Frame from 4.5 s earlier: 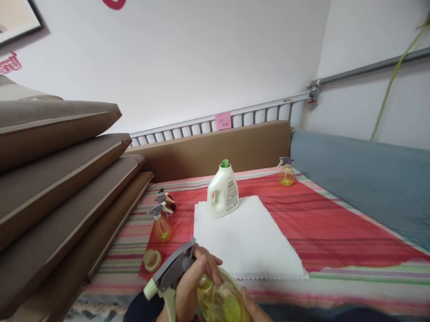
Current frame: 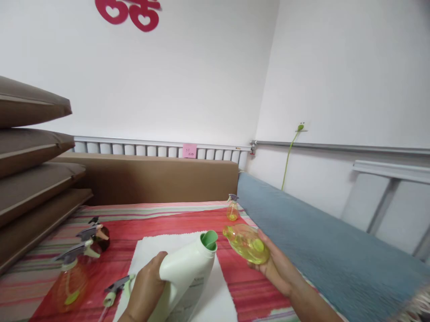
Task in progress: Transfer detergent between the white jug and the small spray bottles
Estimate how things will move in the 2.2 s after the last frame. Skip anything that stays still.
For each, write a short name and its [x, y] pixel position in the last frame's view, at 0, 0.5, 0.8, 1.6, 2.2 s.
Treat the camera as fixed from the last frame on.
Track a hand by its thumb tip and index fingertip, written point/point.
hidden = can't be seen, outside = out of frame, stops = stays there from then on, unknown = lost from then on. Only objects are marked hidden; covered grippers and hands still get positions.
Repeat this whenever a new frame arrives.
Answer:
white detergent jug: [185, 282] [196, 275] stops
translucent yellow spray bottle: [247, 244] [253, 239] [254, 235] [257, 227] [250, 227]
left hand: [161, 272]/[170, 259] [172, 268]/[182, 258] stops
right hand: [255, 231]/[246, 231] [259, 226]/[252, 223] [258, 220]/[253, 219] [258, 213]/[256, 210] [249, 216]/[249, 207]

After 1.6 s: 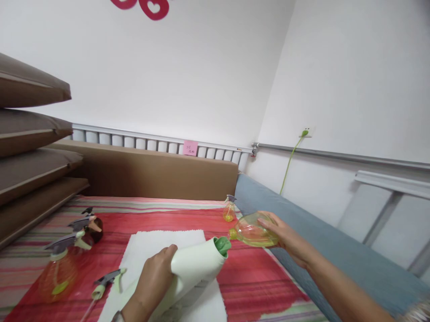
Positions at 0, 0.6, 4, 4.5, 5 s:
white detergent jug: [190, 276] [189, 275] [163, 232] stops
gray and pale green spray head with tube: [109, 280] [109, 280] [109, 271] [97, 265] [85, 282]
left hand: [164, 270]/[177, 257] [164, 268]/[176, 259] [109, 274]/[106, 273] [104, 277]/[101, 273] [97, 288]/[91, 284]
right hand: [257, 216]/[255, 213] [248, 219]/[248, 210] unknown

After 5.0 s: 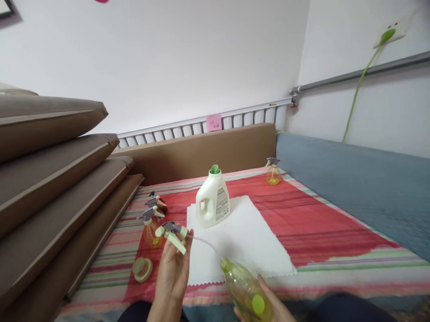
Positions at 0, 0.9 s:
gray and pale green spray head with tube: [173, 232] [182, 245]
left hand: [181, 235]/[176, 233] [190, 250]/[188, 247]

